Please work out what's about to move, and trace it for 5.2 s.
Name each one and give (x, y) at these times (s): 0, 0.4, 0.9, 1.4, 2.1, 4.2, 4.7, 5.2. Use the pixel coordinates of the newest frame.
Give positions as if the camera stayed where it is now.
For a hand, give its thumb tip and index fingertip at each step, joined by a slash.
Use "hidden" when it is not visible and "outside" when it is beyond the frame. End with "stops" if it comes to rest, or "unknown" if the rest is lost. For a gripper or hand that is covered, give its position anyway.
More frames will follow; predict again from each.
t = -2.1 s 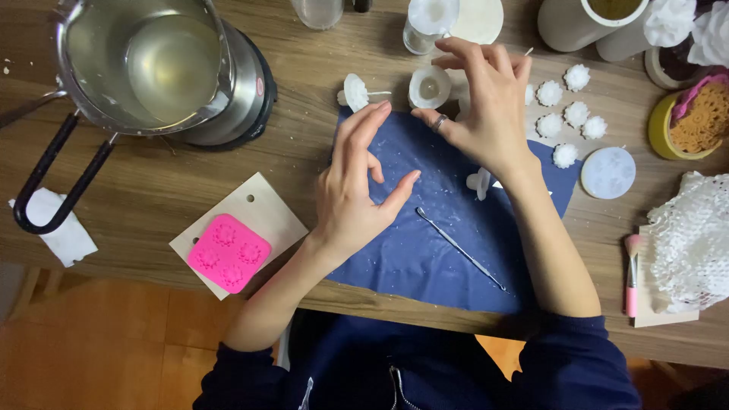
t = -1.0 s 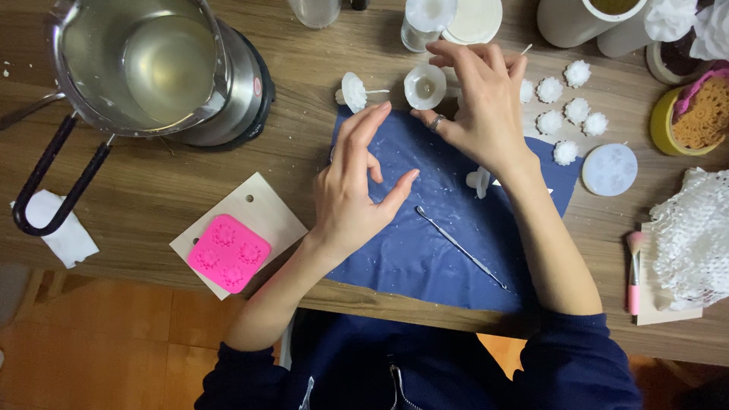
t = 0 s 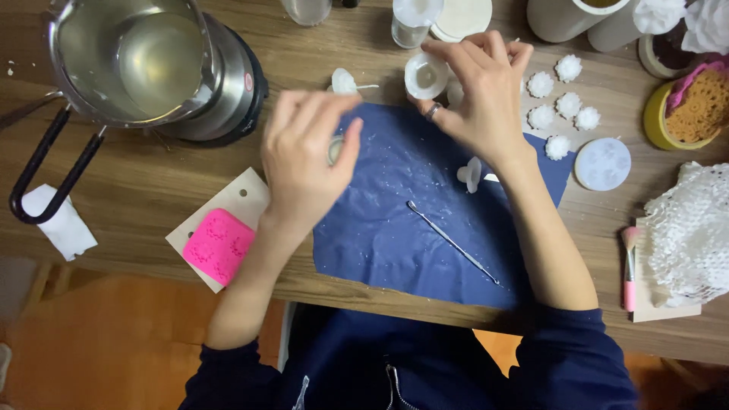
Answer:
white wax flower cup: (425, 75) (436, 70) (428, 79) (431, 70) (435, 72) (450, 73) (444, 75) (424, 80)
thin pointed metal tool: hidden hidden hidden hidden (149, 147) (120, 140) stops
left hand: (356, 118)/(357, 100) (432, 215)/(421, 224) (333, 243)/(319, 260) (121, 152)/(121, 157) (150, 185)/(149, 203) unknown
right hand: (424, 103)/(427, 47) (429, 100)/(440, 42) (420, 109)/(431, 57) (426, 98)/(430, 50) (428, 103)/(440, 51) (449, 102)/(456, 51) (442, 105)/(447, 51) (412, 99)/(428, 55)

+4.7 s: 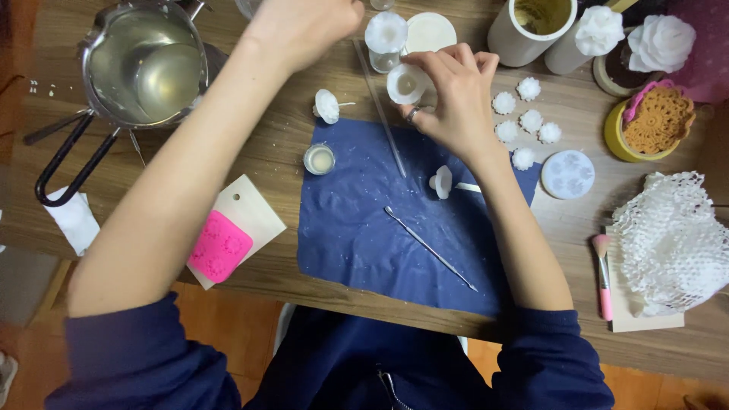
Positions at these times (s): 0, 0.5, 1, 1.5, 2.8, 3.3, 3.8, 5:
white wax flower cup: (407, 83) (391, 88) (390, 91) (393, 94) (391, 92) (395, 91) (397, 91) (402, 90)
long clear rod: hidden (380, 109) (380, 109) (380, 109) (360, 106) (356, 119) stops
thin pointed metal tool: (133, 140) (133, 140) (133, 140) (133, 140) (133, 140) (133, 140) hidden (346, 106)
right hand: (407, 110)/(406, 62) (382, 105)/(392, 67) (377, 112)/(391, 71) (381, 114)/(394, 75) (379, 114)/(392, 77) (388, 109)/(396, 75) (395, 117)/(398, 74) (406, 112)/(408, 72)

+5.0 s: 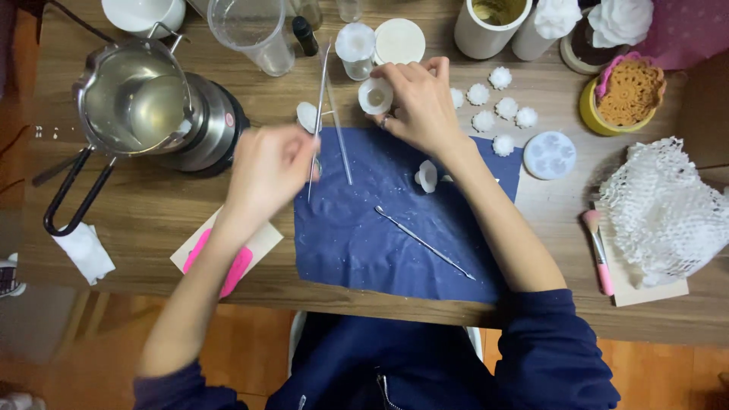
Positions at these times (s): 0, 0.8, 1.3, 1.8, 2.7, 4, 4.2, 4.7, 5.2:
thin pointed metal tool: (319, 116) (347, 96) (350, 92) (349, 87) stops
left hand: (315, 138)/(315, 160) (336, 100)/(340, 113) (338, 101)/(335, 87) (342, 93)/(339, 83) (348, 98)/(340, 86) (355, 103)/(341, 90) (356, 102)/(342, 88) (361, 103)/(340, 89) (368, 103)/(338, 85)
right hand: (381, 116)/(377, 79) (384, 113)/(380, 75) (377, 118)/(377, 78) (381, 120)/(375, 81) (377, 123)/(381, 81) (365, 119)/(383, 87) (365, 120)/(387, 90) (368, 122)/(390, 94) (370, 128)/(390, 96)

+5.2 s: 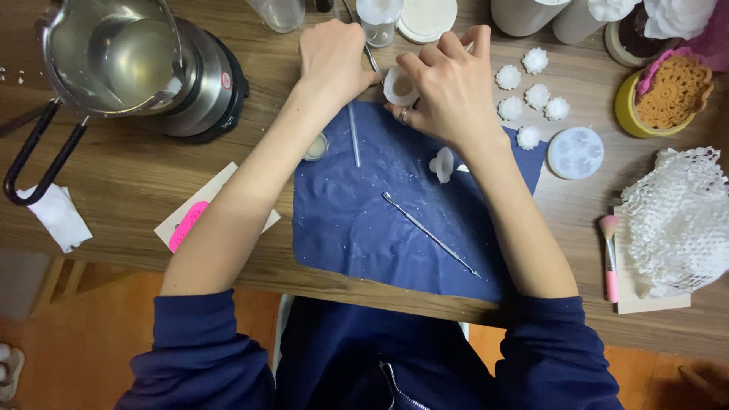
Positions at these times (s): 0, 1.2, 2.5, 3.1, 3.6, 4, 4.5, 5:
white wax flower base with wick: hidden hidden hidden hidden hidden (441, 96) (444, 95) (473, 99)
left hand: (386, 75)/(354, 51) (384, 83)/(357, 56) (384, 80)/(360, 62) (391, 81)/(359, 66) (379, 90)/(358, 64) (375, 94)/(358, 57) (393, 122)/(370, 80) (396, 164)/(386, 131)
right hand: (389, 105)/(417, 71) (390, 111)/(412, 66) (389, 112)/(422, 75) (392, 112)/(421, 77) (394, 117)/(423, 76) (419, 105)/(436, 34) (434, 125)/(438, 72) (463, 110)/(472, 78)

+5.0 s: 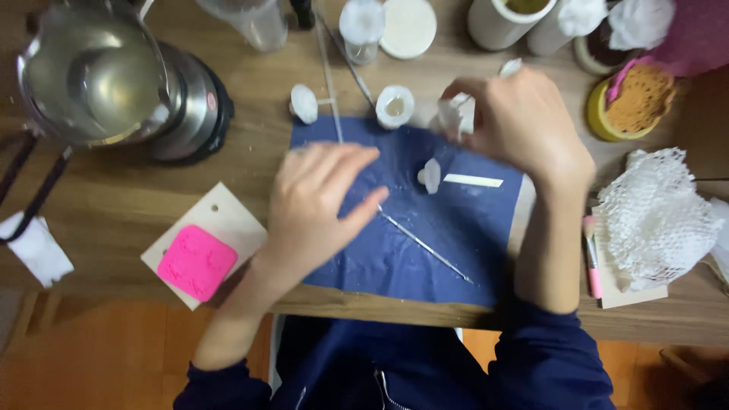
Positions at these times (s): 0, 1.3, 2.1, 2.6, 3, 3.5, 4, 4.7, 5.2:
white wax flower base with wick: (454, 116) (401, 225) (413, 210) (414, 202) (407, 210) (411, 219) (409, 211) (410, 211) (393, 205)
small white spiky wax flower: hidden (409, 226) (427, 210) (423, 205) (418, 211) (420, 219) (418, 212) (429, 205) (438, 200)
left hand: (386, 184)/(374, 153) (423, 240)/(426, 194) (413, 212)/(416, 187) (426, 228)/(422, 181) (428, 232)/(427, 185) (426, 233)/(430, 203) (425, 240)/(420, 199) (424, 230)/(422, 197) (419, 222)/(412, 188)
right hand: (445, 126)/(452, 95) (418, 233)/(418, 228) (431, 215)/(436, 212) (423, 211)/(431, 195) (440, 218)/(424, 202) (445, 222)/(431, 216) (430, 212)/(417, 195) (424, 223)/(418, 199) (432, 215)/(437, 188)

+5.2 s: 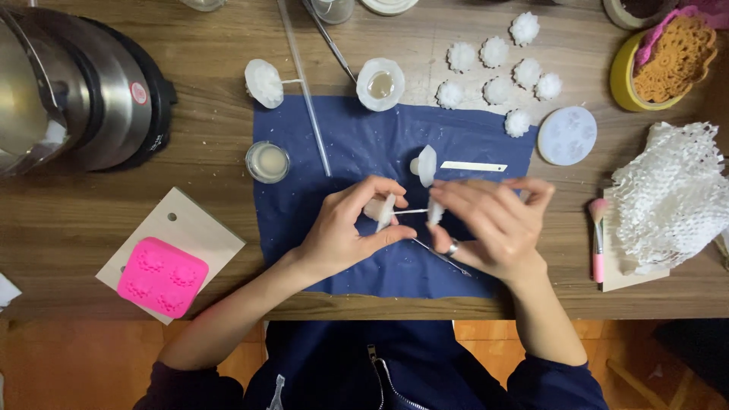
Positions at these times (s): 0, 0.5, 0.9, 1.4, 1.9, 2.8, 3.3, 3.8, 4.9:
white wax flower base with wick: (382, 212) (382, 218) (378, 215) (377, 216) (381, 228) (358, 216) (370, 224) (391, 243) (367, 202)
small white spiky wax flower: (435, 210) (471, 214) (468, 227) (469, 242) (480, 263) hidden hidden hidden (383, 227)
left hand: (412, 232)/(403, 192) (415, 235)/(394, 202) (407, 221)/(387, 215) (402, 221)/(398, 207) (410, 239)/(406, 229) (376, 207)/(383, 217) (359, 231)/(399, 210) (387, 253)/(418, 224) (365, 230)/(374, 186)
right hand: (429, 228)/(433, 194) (470, 222)/(478, 201) (463, 240)/(474, 210) (447, 259)/(456, 233) (486, 289)/(471, 267) (667, 285)/(721, 234) (411, 241)/(424, 212) (418, 243)/(418, 237) (415, 242)/(425, 235)

